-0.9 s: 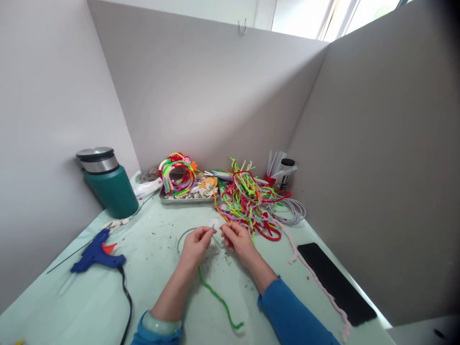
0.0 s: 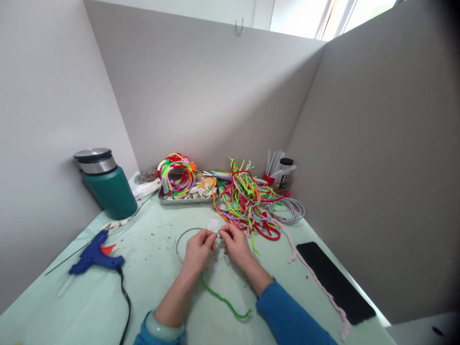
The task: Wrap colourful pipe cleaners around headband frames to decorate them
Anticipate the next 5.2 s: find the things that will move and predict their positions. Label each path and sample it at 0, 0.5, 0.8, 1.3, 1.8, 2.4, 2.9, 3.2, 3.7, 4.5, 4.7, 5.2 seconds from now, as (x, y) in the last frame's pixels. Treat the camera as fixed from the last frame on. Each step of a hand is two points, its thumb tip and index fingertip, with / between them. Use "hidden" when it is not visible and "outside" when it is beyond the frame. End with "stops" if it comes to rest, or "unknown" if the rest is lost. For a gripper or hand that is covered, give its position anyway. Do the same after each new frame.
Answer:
green pipe cleaner: (206, 287) (210, 284) (208, 283) (202, 283) (203, 283) (205, 273) (202, 274) (207, 272) (206, 270) (205, 271) (204, 272) (223, 235)
right hand: (222, 232)/(221, 235) (227, 225)/(225, 227) (222, 229)/(222, 234) (224, 228)/(224, 235) (224, 229)/(221, 230) (225, 226)/(223, 232) (224, 228)/(224, 234) (231, 223)/(229, 228) (224, 228)/(226, 237) (222, 229)/(225, 237) (222, 230)/(227, 239) (230, 222)/(229, 231)

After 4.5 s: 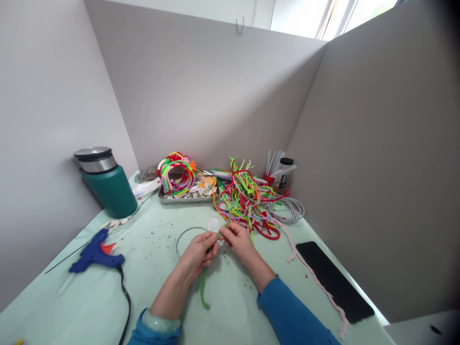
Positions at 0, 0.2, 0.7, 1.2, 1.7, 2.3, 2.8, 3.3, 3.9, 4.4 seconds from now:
green pipe cleaner: (205, 269) (203, 270) (223, 234) (226, 232) (228, 227) (236, 221) (250, 214) (241, 248) (215, 276) (241, 279)
left hand: (219, 233)/(220, 240) (221, 235)/(222, 242) (221, 235)/(223, 241) (223, 236)/(225, 242) (221, 235)/(222, 242) (220, 233)/(222, 241) (220, 237)/(225, 241) (220, 234)/(225, 239) (205, 225)/(209, 228) (206, 226)/(209, 227)
right hand: (222, 228)/(225, 236) (222, 229)/(227, 238) (230, 222)/(229, 230) (234, 218)/(232, 228) (228, 222)/(227, 229) (224, 227)/(225, 233) (238, 215)/(238, 225) (229, 226)/(234, 240) (217, 265)/(218, 268) (217, 241)/(220, 255)

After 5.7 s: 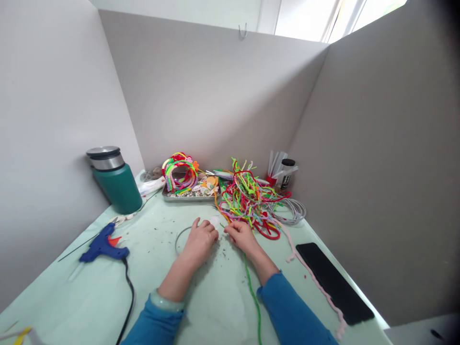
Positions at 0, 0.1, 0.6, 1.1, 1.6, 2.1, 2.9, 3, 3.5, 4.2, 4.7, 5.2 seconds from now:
green pipe cleaner: (249, 282) (250, 282) (250, 283) (249, 281) (239, 269) (238, 273) (237, 276) (237, 276) (235, 276) stops
thin grey headband frame: (178, 237) (178, 237) (172, 235) (198, 285) (197, 281) (199, 280) (207, 282) (207, 282) (206, 282) (210, 286) (209, 287) (209, 289)
left hand: (214, 239)/(217, 242) (214, 239)/(217, 242) (209, 229)/(213, 231) (212, 235)/(219, 232) (212, 228)/(216, 232) (212, 227)/(214, 227) (214, 227)/(215, 223) (214, 227)/(215, 223) (214, 227)/(216, 225) (214, 224)/(215, 224) (214, 222)/(213, 227) (216, 223)/(212, 229)
right hand: (225, 227)/(225, 233) (226, 227)/(226, 233) (226, 228)/(226, 234) (225, 227)/(225, 232) (220, 224)/(215, 220) (219, 227)/(216, 226) (219, 228)/(217, 228) (219, 227)/(217, 228) (219, 227)/(217, 229) (217, 227)/(216, 229) stops

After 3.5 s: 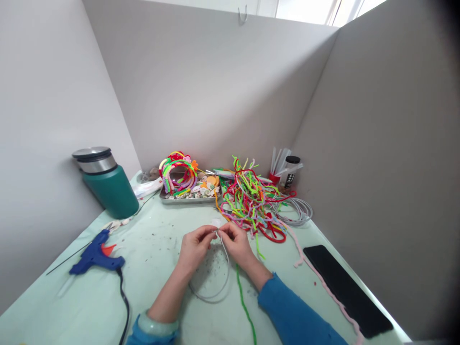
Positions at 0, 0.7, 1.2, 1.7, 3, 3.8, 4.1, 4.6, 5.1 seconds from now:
thin grey headband frame: (208, 297) (213, 302) (212, 304) (212, 307) (210, 302) stops

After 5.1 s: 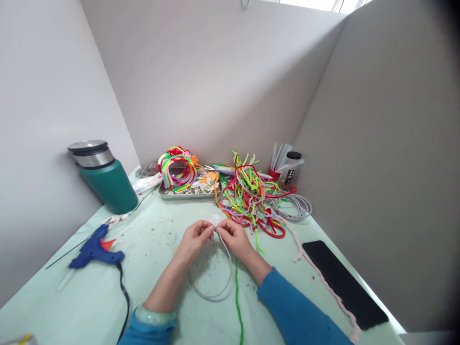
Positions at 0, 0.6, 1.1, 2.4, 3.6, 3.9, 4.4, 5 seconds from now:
green pipe cleaner: (236, 286) (236, 286) (236, 286) (249, 281) (248, 280) (163, 277) (196, 286) (218, 288)
right hand: (218, 229)/(219, 234) (219, 227)/(219, 232) (219, 227)/(218, 231) (221, 230)/(218, 233) (222, 222)/(216, 225) (223, 220)/(220, 223) (219, 224)/(219, 233) (218, 227)/(219, 233)

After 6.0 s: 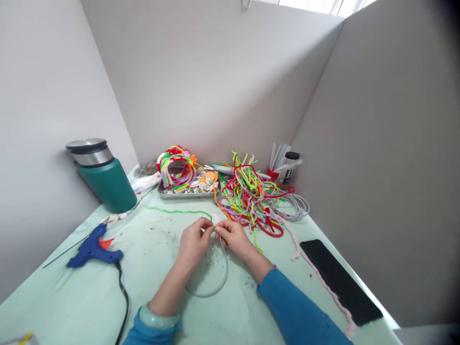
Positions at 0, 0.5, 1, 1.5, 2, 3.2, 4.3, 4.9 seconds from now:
green pipe cleaner: (180, 212) (183, 208) (178, 213) (180, 217) (195, 207) (223, 206) (210, 203) (214, 200)
thin grey headband frame: (206, 295) (205, 293) (204, 293) (209, 290) (214, 291) (209, 300) (210, 303) (210, 297)
left hand: (212, 227)/(213, 229) (212, 231)/(217, 228) (212, 231)/(217, 232) (213, 228)/(217, 228) (218, 231)/(224, 231) (216, 234)/(218, 235) (213, 229)/(210, 239) (214, 227)/(208, 227)
right hand: (216, 228)/(216, 234) (218, 227)/(218, 234) (217, 226)/(216, 235) (219, 222)/(218, 232) (221, 221)/(221, 226) (216, 229)/(216, 233) (216, 232)/(213, 232) (217, 229)/(217, 230)

